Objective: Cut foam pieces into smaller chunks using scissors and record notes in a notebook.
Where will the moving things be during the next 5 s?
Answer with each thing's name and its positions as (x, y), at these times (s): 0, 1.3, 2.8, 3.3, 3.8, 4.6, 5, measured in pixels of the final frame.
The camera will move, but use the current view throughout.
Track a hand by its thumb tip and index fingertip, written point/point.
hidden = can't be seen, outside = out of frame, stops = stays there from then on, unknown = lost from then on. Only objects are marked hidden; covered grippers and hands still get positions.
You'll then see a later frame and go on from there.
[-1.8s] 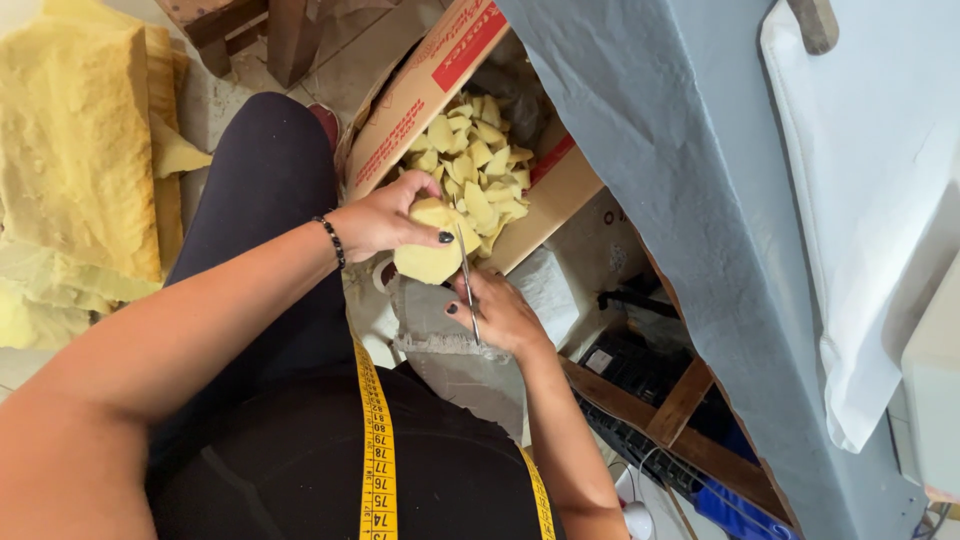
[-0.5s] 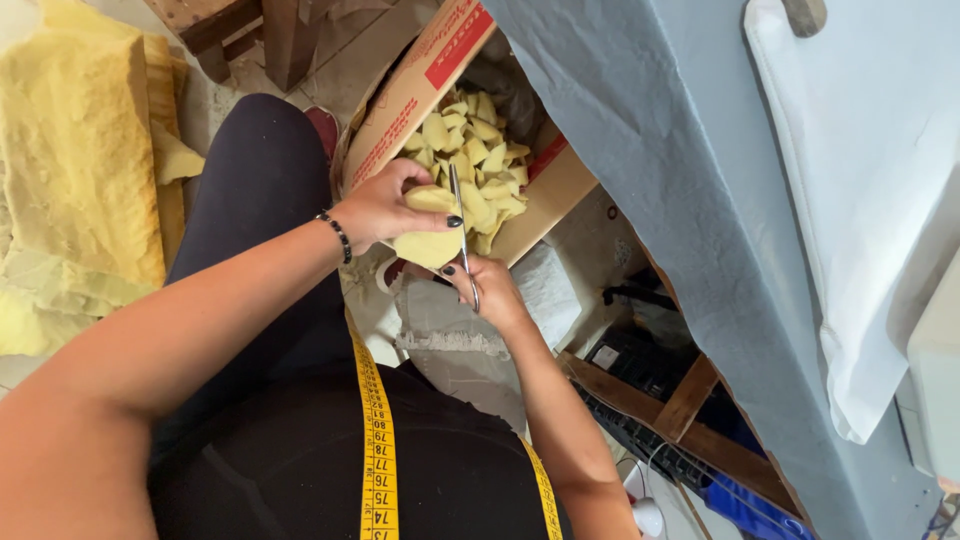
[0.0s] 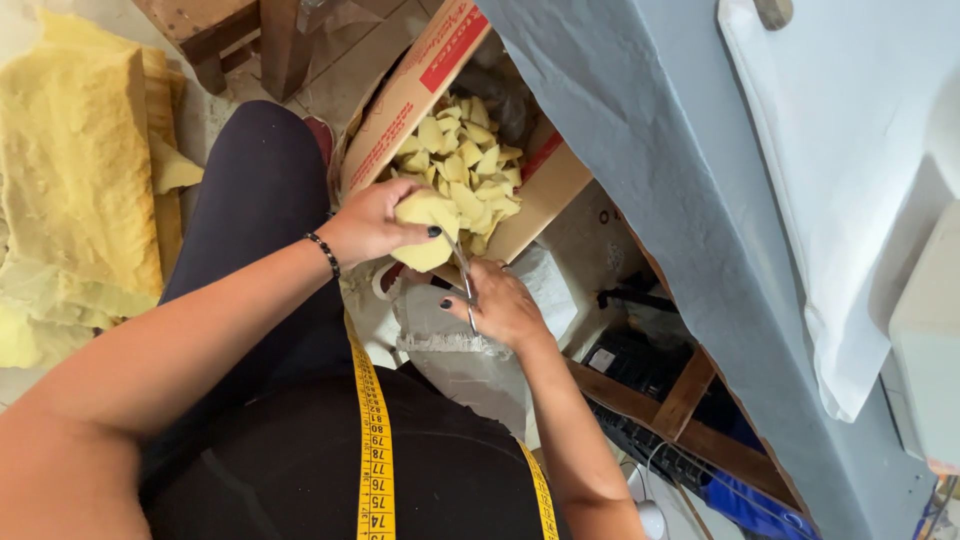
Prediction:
metal scissors: (463, 270) (463, 274) (489, 250) (515, 276) (457, 295) (453, 275) (481, 296)
yellow foam piece: (426, 231) (422, 235) (410, 216) (451, 274) (436, 268) (441, 261) (445, 251)
left hand: (438, 235)/(432, 195) (431, 235)/(428, 193) (423, 229)/(425, 176) (467, 275)/(457, 234) (451, 275)/(447, 245) (457, 265)/(449, 234) (457, 265)/(455, 225)
right hand: (443, 304)/(468, 291) (446, 309)/(467, 293) (472, 275)/(463, 283) (471, 280)/(466, 273) (434, 319)/(459, 309) (440, 301)/(443, 321) (459, 320)/(470, 315)

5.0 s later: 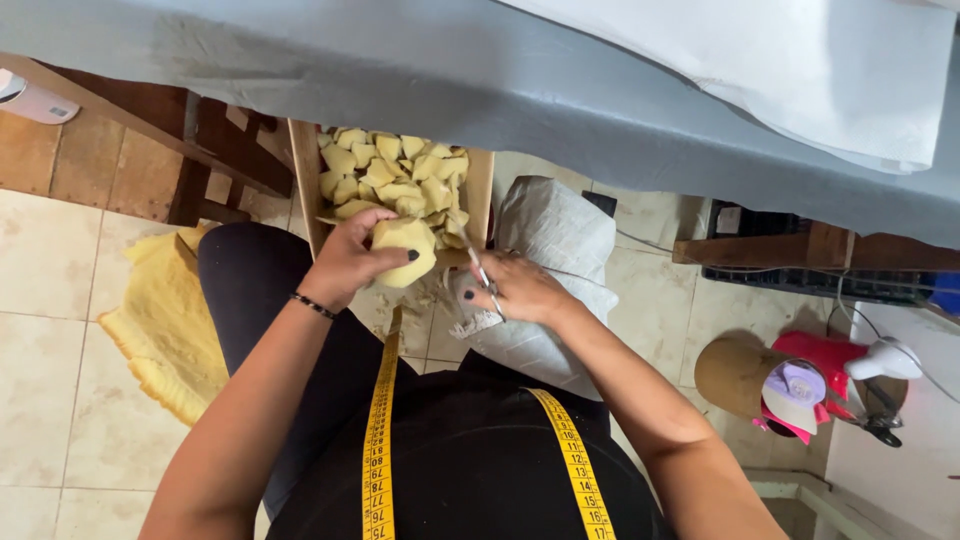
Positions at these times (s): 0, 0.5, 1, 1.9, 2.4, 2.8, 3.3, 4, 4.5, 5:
metal scissors: (475, 262) (453, 274) (451, 265) (458, 280) (452, 265) (454, 256) (453, 279) (457, 266) (465, 254) (450, 276)
yellow foam piece: (403, 251) (415, 270) (418, 261) (416, 265) (416, 254) (405, 247) (410, 265) (421, 251) (396, 249) (420, 270)
left hand: (416, 258)/(403, 221) (436, 287)/(425, 245) (430, 251)/(420, 231) (425, 265)/(420, 247) (420, 245)/(410, 231) (418, 245)/(400, 223) (410, 278)/(404, 238) (424, 250)/(416, 228) (408, 246)/(391, 217) (424, 286)/(422, 259)
right hand: (463, 298)/(481, 283) (459, 316)/(475, 277) (455, 295)/(486, 295) (449, 317)/(468, 302) (448, 294)/(473, 310) (453, 287)/(472, 305) (444, 319)/(472, 290) (450, 290)/(479, 301) (460, 281)/(477, 295) (440, 320)/(472, 282)

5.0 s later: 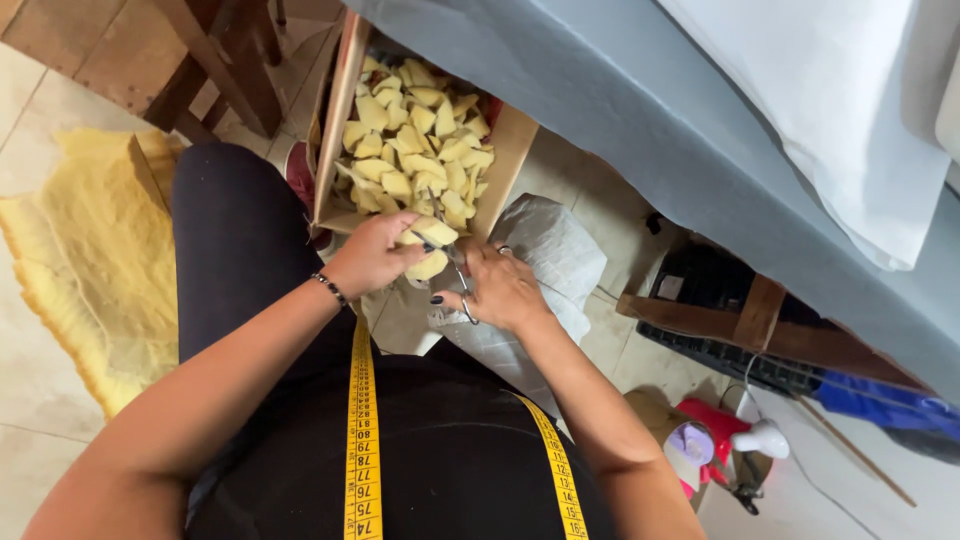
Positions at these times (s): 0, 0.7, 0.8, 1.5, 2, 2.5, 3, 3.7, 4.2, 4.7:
metal scissors: (453, 261) (465, 252) (467, 250) (441, 257) (456, 251) (446, 244) (481, 246) (443, 260) (438, 251) (447, 239)
yellow foam piece: (427, 246) (437, 236) (433, 232) (415, 235) (429, 230) (427, 234) (407, 225) (418, 228) (424, 230) (407, 213)
left hand: (429, 263)/(430, 237) (448, 240)/(435, 213) (452, 241)/(437, 210) (420, 254)/(420, 233) (435, 244)/(433, 225) (428, 241)/(419, 236) (412, 235)/(409, 196) (421, 237)/(418, 212) (429, 240)/(427, 223) (416, 218)/(399, 191)
right hand: (434, 300)/(470, 274) (451, 277)/(473, 294) (455, 277)/(473, 295) (423, 287)/(459, 268) (447, 274)/(472, 288) (444, 271)/(465, 280) (468, 279)/(468, 276) (431, 291)/(449, 299) (429, 281)/(437, 287) (438, 272)/(450, 293)

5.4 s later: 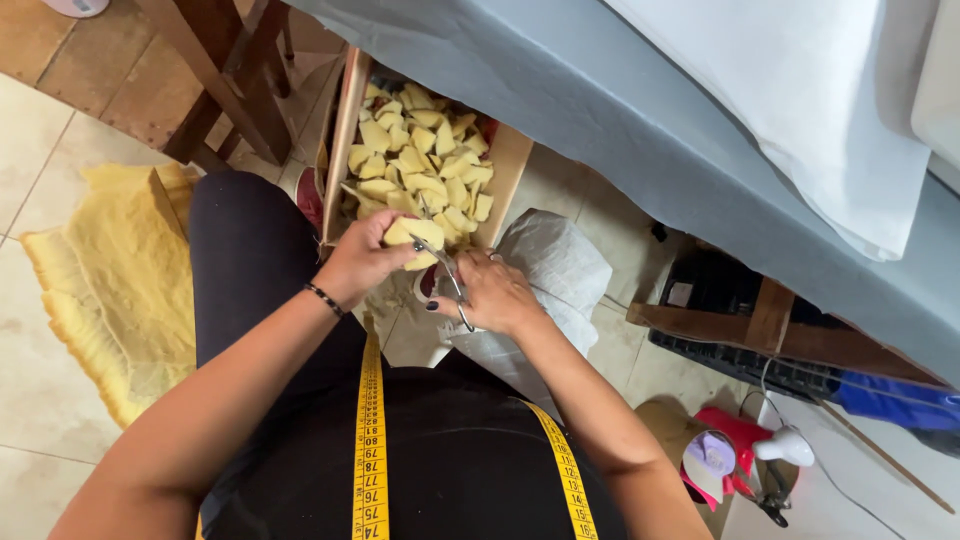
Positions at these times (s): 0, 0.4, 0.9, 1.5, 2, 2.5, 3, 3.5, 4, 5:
metal scissors: (446, 270) (429, 246) (461, 252) (440, 258) (448, 267) (439, 254) (448, 275) (444, 265) (441, 256) (534, 263)
yellow foam piece: (414, 241) (395, 223) (393, 208) (410, 238) (424, 251) (413, 235) (414, 233) (419, 245) (422, 241) hidden
left hand: (424, 252)/(419, 220) (407, 230)/(402, 209) (405, 226)/(389, 179) (415, 252)/(415, 235) (427, 258)/(428, 244) (422, 243)/(419, 224) (420, 256)/(414, 215) (426, 254)/(429, 239) (429, 251)/(426, 240) (439, 240)/(440, 209)
right hand: (430, 308)/(462, 285) (422, 274)/(451, 284) (448, 289)/(460, 282) (435, 288)/(464, 284) (437, 294)/(458, 294) (436, 288)/(453, 294) (446, 320)/(470, 302) (442, 301)/(468, 306) (436, 284)/(450, 290) (513, 276)/(502, 302)

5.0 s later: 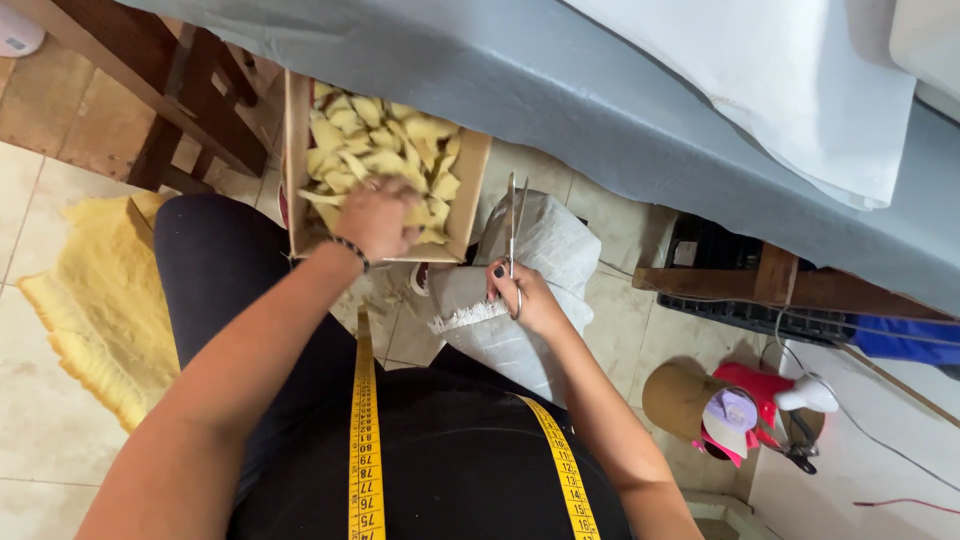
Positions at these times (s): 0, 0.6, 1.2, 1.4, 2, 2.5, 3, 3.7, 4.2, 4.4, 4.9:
metal scissors: (513, 247) (494, 275) (429, 251) (431, 247) (441, 253) (437, 252) (434, 244) (432, 252) (433, 243) (431, 239) (433, 261)
yellow foam piece: hidden (403, 207) (392, 221) (388, 218) (380, 214) (396, 229) (411, 229) (402, 235) (412, 230) (407, 227) (405, 238)
left hand: (416, 235)/(415, 202) (421, 227)/(409, 187) (402, 237)/(396, 219) (396, 229)/(390, 202) (380, 224)/(370, 197) (403, 237)/(395, 211) (427, 237)/(415, 216) (407, 245)/(380, 218) (417, 240)/(398, 219) (412, 233)/(397, 213) (404, 240)/(387, 213)
right hand: (492, 264)/(486, 291) (472, 284)/(471, 283) (412, 283)/(429, 280) (418, 276)/(441, 289) (431, 288)/(442, 291) (427, 283)/(445, 291) (424, 269)/(451, 291) (425, 286)/(443, 287) (428, 273)/(445, 278) (424, 268)/(452, 286) (427, 302)/(444, 290)

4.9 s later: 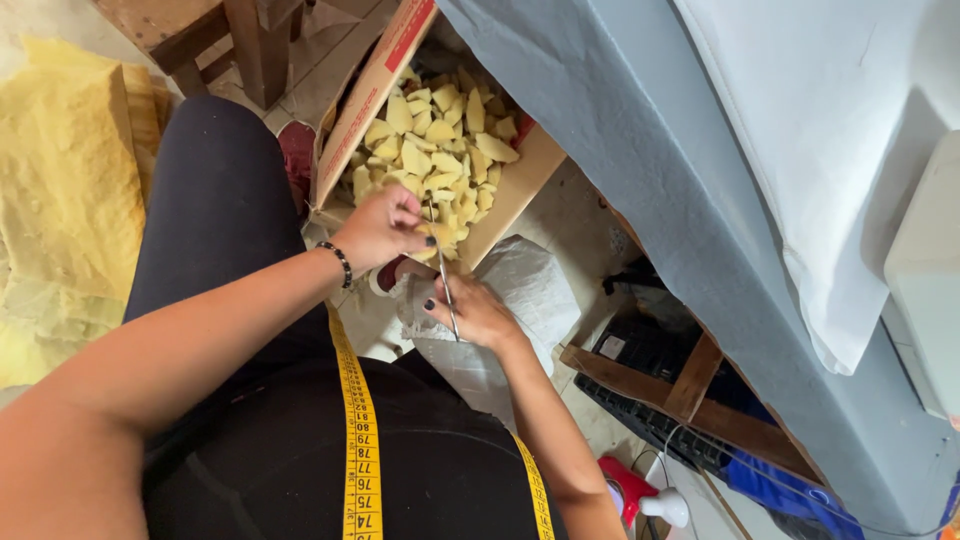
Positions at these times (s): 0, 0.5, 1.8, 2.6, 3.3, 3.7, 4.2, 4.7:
metal scissors: (442, 270) (436, 260) (440, 263) (439, 251) (453, 271) (439, 257) (436, 258) (450, 252)
yellow foam piece: (429, 239) (421, 235) (427, 230) (428, 226) (425, 221) (428, 228) (425, 236) (428, 216)
left hand: (429, 241)/(420, 208) (421, 236)/(403, 210) (433, 253)/(433, 216) (424, 225)/(430, 204) (415, 217)/(417, 205) (421, 229)/(423, 210) (422, 247)/(425, 226) (425, 225)/(427, 212)
right hand: (425, 306)/(437, 301) (419, 286)/(432, 306) (420, 291)/(423, 295) (417, 264)/(435, 296) (433, 306)/(444, 303) (421, 288)/(428, 295) (417, 284)/(424, 290) (447, 272)/(446, 304)

